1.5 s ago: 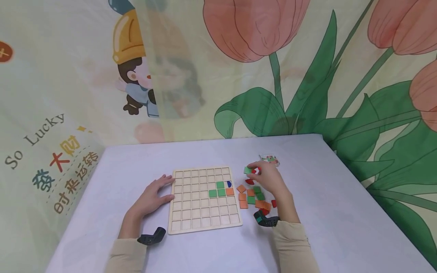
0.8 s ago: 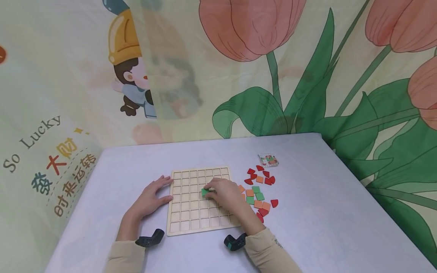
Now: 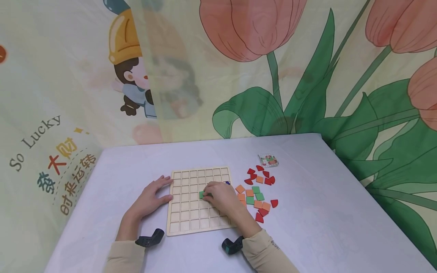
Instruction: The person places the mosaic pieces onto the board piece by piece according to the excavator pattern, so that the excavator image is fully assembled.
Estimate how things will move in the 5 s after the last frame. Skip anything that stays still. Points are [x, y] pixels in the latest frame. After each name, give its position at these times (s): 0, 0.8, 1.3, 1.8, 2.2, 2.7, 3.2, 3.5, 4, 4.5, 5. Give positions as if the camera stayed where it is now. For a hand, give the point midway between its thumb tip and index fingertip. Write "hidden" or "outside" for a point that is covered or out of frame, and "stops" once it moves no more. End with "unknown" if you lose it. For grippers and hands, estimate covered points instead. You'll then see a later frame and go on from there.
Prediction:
green square tile: [256, 190] [256, 189] [256, 189] [255, 190] [256, 188] [227, 173] [202, 188] stops
right hand: [202, 198] [229, 186] [254, 191] [252, 191] [254, 189] [226, 173] [202, 186] [201, 186] [201, 189] [227, 176] [272, 176]

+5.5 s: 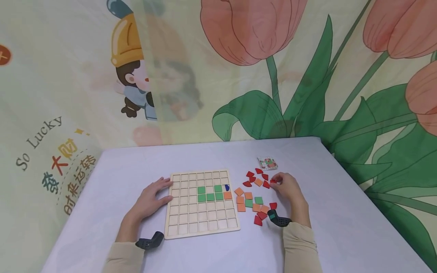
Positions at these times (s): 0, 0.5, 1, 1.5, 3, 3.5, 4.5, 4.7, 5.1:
red quarter-circle tile: [272, 182] [271, 178] [242, 177] [215, 184] [210, 190] stops
right hand: [271, 183] [267, 180] [235, 178] [213, 183] [210, 188] [230, 177] [263, 182] stops

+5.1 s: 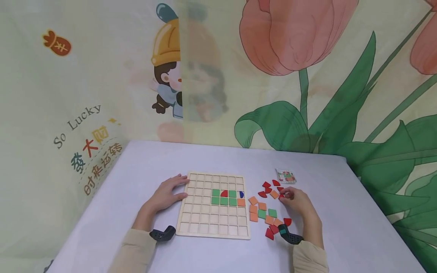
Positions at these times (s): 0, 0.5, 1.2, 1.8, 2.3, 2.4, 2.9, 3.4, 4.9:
red quarter-circle tile: [262, 194] [262, 194] [262, 194] [262, 194] [262, 193] [262, 193] [262, 189] [242, 190] [215, 208]
right hand: [281, 198] [280, 199] [281, 200] [279, 196] [260, 196] [259, 197] [256, 192] [239, 192] [213, 208]

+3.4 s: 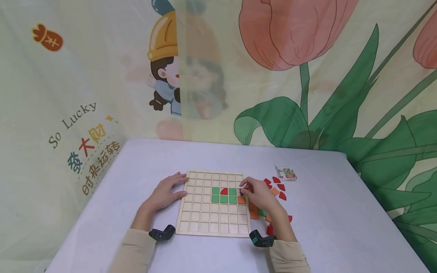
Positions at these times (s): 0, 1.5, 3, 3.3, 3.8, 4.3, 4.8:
red quarter-circle tile: [242, 188] [215, 207] stops
orange square tile: [254, 198] [254, 198] [254, 198] [253, 198] [255, 195] [258, 193] [231, 200]
right hand: [239, 190] [213, 206] [251, 198] [251, 199] [253, 197] [255, 192] [228, 198]

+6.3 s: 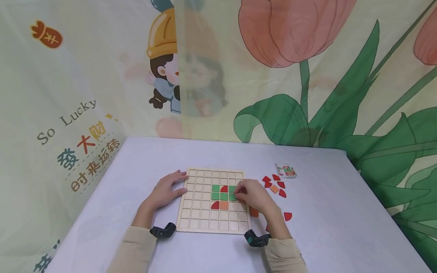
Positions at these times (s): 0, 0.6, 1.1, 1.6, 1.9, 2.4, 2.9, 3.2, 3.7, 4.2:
orange square tile: [263, 201] [263, 201] [260, 196] [256, 192] [239, 199] [232, 205] stops
right hand: [234, 197] [260, 199] [258, 197] [253, 192] [237, 197] [230, 204] [231, 204] [237, 195] [267, 183] [265, 187]

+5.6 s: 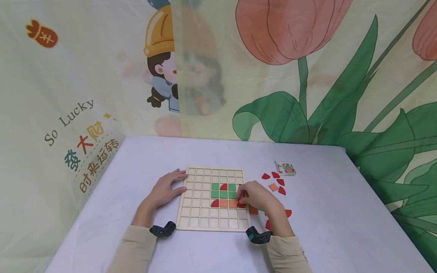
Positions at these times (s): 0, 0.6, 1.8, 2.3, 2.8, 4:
red quarter-circle tile: [282, 190] [282, 190] [282, 190] [282, 190] [281, 190] [257, 199]
right hand: [237, 203] [237, 203] [244, 197] [280, 187] [280, 193] [257, 201]

